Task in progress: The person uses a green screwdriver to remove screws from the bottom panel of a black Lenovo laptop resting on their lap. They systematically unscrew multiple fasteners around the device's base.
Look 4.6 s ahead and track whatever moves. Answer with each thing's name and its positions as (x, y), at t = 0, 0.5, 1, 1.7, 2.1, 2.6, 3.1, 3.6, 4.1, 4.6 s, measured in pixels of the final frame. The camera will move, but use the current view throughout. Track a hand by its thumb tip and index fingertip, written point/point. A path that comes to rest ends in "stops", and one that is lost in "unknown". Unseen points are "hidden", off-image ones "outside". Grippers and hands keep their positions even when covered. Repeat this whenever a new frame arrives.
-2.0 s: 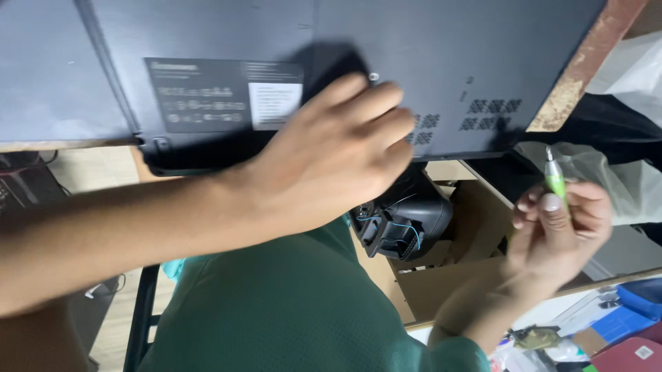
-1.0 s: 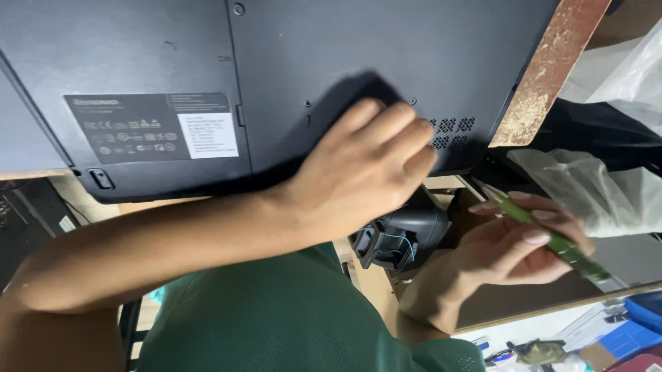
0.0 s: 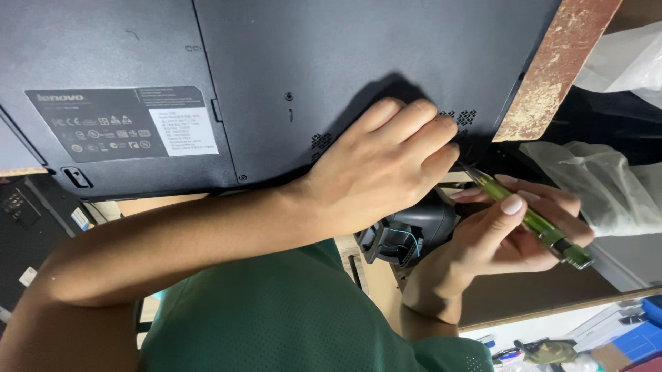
green screwdriver: (529, 217) (520, 224) (495, 215) (485, 187) (481, 175) (488, 174) (487, 171) (485, 202) (486, 206) (489, 219)
left hand: (434, 147)/(431, 150) (463, 169)/(452, 171) (477, 172)/(458, 181) (479, 173)/(452, 202) (486, 184)/(501, 164) (486, 173)/(496, 157) (488, 176)/(501, 160) (484, 176)/(493, 159) (469, 180)/(488, 153) (475, 170)/(441, 195)
right hand: (526, 198)/(534, 200) (502, 192)/(514, 202) (599, 330)/(550, 278) (600, 295)/(534, 280) (502, 265)/(540, 279) (505, 244)/(567, 274) (509, 262)/(556, 268) (536, 306)/(491, 280) (476, 248)/(509, 287) (481, 277)/(533, 296)

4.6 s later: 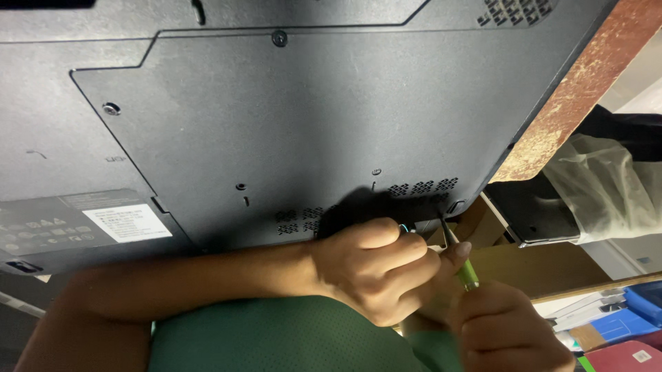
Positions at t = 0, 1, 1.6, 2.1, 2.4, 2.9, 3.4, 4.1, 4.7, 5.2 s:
green screwdriver: (468, 274) (506, 303) (499, 282) (494, 264) (478, 321) (504, 305) (509, 295) (498, 284) (491, 295) (488, 286)
left hand: (445, 268)/(412, 275) (446, 257)/(459, 259) unknown
right hand: (452, 341)/(502, 361) (463, 265)/(496, 275) unknown

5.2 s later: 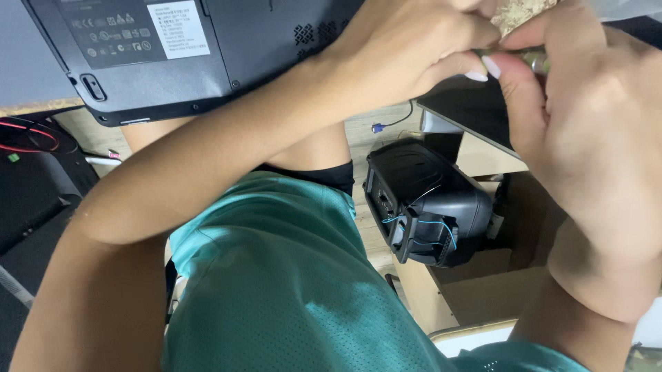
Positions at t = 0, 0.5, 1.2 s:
left hand: (489, 67)/(471, 54) (485, 72)/(503, 46) (500, 67)/(493, 46)
right hand: (499, 47)/(525, 43) (511, 49)/(511, 46) (505, 52)/(522, 59)

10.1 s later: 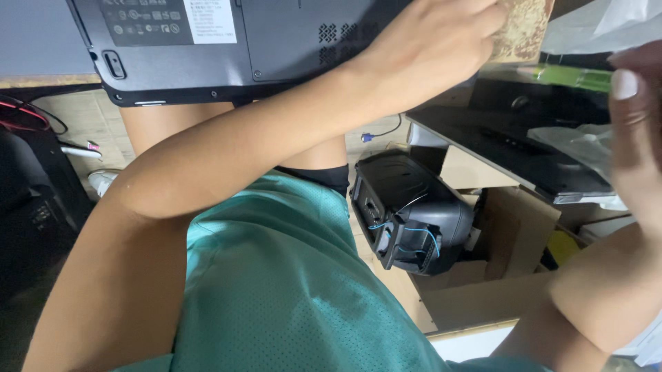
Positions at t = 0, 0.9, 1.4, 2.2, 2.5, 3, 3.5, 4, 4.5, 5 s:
left hand: (477, 41)/(474, 40) (452, 83)/(467, 37) (454, 83)/(468, 38) (499, 79)/(490, 60) (504, 91)/(498, 54) (504, 94)/(500, 52) (488, 91)/(481, 62) (498, 79)/(500, 57) (488, 85)/(480, 55) (481, 82)/(474, 55)

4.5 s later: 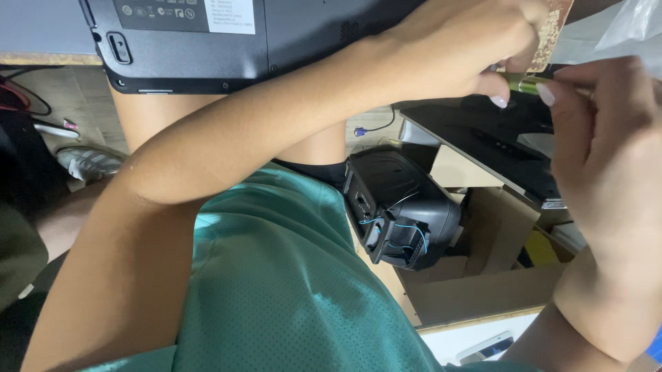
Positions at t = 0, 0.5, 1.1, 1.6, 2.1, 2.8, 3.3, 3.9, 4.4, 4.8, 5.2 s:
green screwdriver: (536, 86) (541, 88) (539, 87) (551, 88) (550, 92) (545, 87) (548, 88) (575, 103) (574, 98) (564, 92) (553, 82)
left hand: (502, 99)/(498, 69) (495, 94)/(492, 68) (497, 99)/(501, 68) (516, 106)/(519, 69) (518, 101)/(521, 76) (507, 102)/(503, 74) (500, 97)/(504, 66) (483, 52)/(479, 47) (469, 43)/(470, 47) (461, 59)/(454, 61) (450, 51)/(449, 57)
right hand: (560, 80)/(568, 80) (567, 85)/(574, 81) (573, 89)/(573, 79) (560, 88)/(577, 81) (560, 94)/(571, 74) (562, 98)/(575, 81) (538, 96)/(583, 68) (596, 113)/(591, 109) (586, 107)/(603, 94) (595, 98)/(595, 90) (582, 86)/(582, 83)

